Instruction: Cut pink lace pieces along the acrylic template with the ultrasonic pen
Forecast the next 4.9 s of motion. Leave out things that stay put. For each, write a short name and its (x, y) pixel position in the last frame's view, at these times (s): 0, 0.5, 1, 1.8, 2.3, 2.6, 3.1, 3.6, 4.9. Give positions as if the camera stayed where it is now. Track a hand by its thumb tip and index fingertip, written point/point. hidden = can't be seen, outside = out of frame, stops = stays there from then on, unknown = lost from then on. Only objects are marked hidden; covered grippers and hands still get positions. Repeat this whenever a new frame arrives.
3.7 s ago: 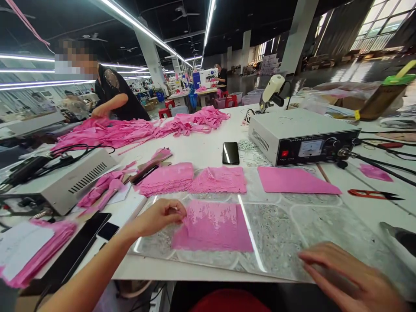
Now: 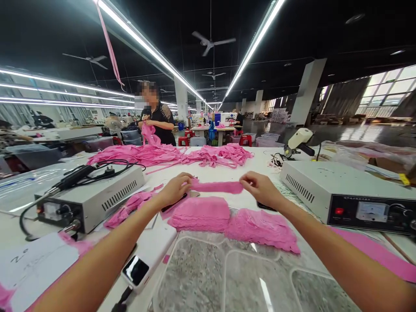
pink lace panel with lining: (217, 186) (205, 204) (201, 208) stops
pink lace piece: (262, 229) (245, 225) (255, 223) (298, 239) outside outside outside stops
pink lace piece: hidden hidden hidden hidden (272, 225) (272, 225) (264, 224) stops
left hand: (196, 189)/(196, 183) (212, 220)/(214, 220) (247, 220)/(246, 212) (294, 231)/(287, 229) outside outside (246, 241)/(244, 232) (254, 241)/(250, 233) (247, 235)/(246, 226)
right hand: (236, 184)/(239, 189) (257, 223)/(254, 228) (272, 237)/(269, 236) (337, 211)/(338, 228) outside unknown

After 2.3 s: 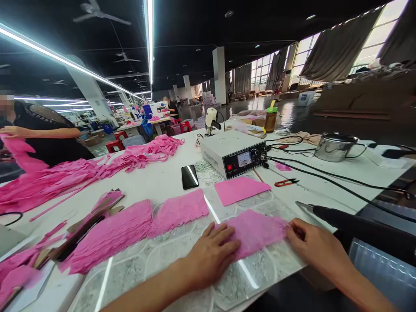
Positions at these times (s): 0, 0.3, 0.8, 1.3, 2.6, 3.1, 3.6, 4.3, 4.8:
pink lace piece: (255, 231) (250, 240) (246, 247) stops
pink lace piece: (179, 212) (179, 212) (176, 213) (176, 215) (180, 213) (174, 227) (166, 300) (171, 289) (164, 302)
left hand: (235, 256)/(242, 247) (237, 295)/(243, 278) (168, 237)/(167, 229) (177, 231)/(175, 225) (173, 228)/(172, 220) (143, 252)/(152, 250) outside outside outside

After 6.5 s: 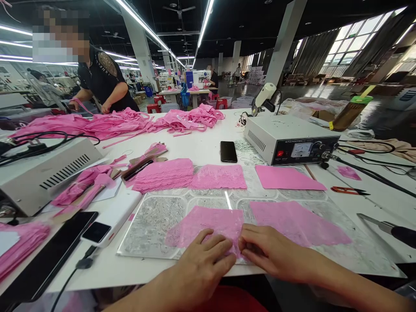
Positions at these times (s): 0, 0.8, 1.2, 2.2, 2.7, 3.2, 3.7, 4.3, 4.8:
pink lace piece: (209, 226) (209, 228) (213, 229) (233, 220) stops
plain pink mesh piece: (287, 178) (287, 178) (287, 178) (280, 175) (280, 175) (283, 173) (288, 176) (299, 214) (297, 215)
left hand: (229, 264)/(239, 259) (227, 265)/(238, 260) (219, 260)/(230, 250) (250, 184)/(252, 187) (268, 182)/(266, 177) (272, 178)/(270, 173) (276, 189)/(270, 188) (264, 220)/(264, 227) (263, 217)/(266, 224)
right hand: (243, 250)/(246, 256) (243, 245)/(250, 253) (274, 252)/(266, 260) (286, 178)/(279, 179) (288, 178)/(280, 178) (288, 174)/(280, 173) (307, 188)/(297, 187) (336, 223)/(327, 222) (331, 214)/(331, 217)

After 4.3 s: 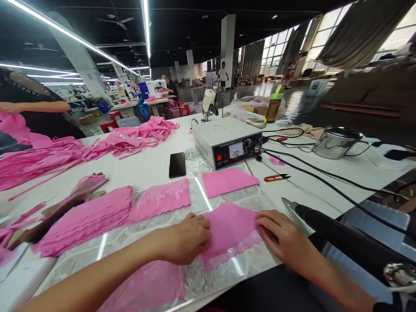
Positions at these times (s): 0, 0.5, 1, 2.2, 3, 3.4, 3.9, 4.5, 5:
plain pink mesh piece: (230, 227) (231, 227) (234, 232) (225, 224) (237, 231) (197, 230) (127, 281) (119, 283) (120, 294)
left hand: (201, 246)/(199, 256) (199, 243)/(198, 253) (204, 245)/(201, 256) (266, 229)/(265, 233) (231, 205)/(232, 215) (183, 203)/(181, 218) (94, 298)/(102, 301) outside outside
right hand: (261, 224)/(255, 226) (261, 213)/(262, 216) (266, 219)/(266, 225) (269, 224)/(263, 217) (277, 232)/(267, 227) (218, 240)/(209, 229) (178, 280)/(160, 291) (181, 269)/(163, 275) (172, 295)/(159, 302)

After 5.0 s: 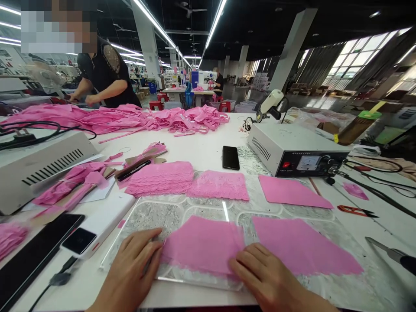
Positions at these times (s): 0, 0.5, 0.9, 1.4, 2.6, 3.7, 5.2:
plain pink mesh piece: (204, 245) (210, 246) (210, 247) (212, 246) (213, 243) (230, 214) hidden
plain pink mesh piece: (304, 246) (304, 246) (304, 246) (304, 246) (304, 246) (330, 235) (358, 234)
left hand: (157, 248)/(163, 246) (182, 268)/(196, 248) (181, 267)/(194, 249) (190, 271)/(203, 250) (187, 275)/(201, 255) (269, 262)/(284, 245) (319, 253)/(344, 249)
right hand: (247, 270)/(230, 269) (249, 264)/(234, 268) (253, 249)/(235, 249) (245, 226)/(241, 229) (243, 218)/(239, 223) (385, 266)/(363, 251) outside

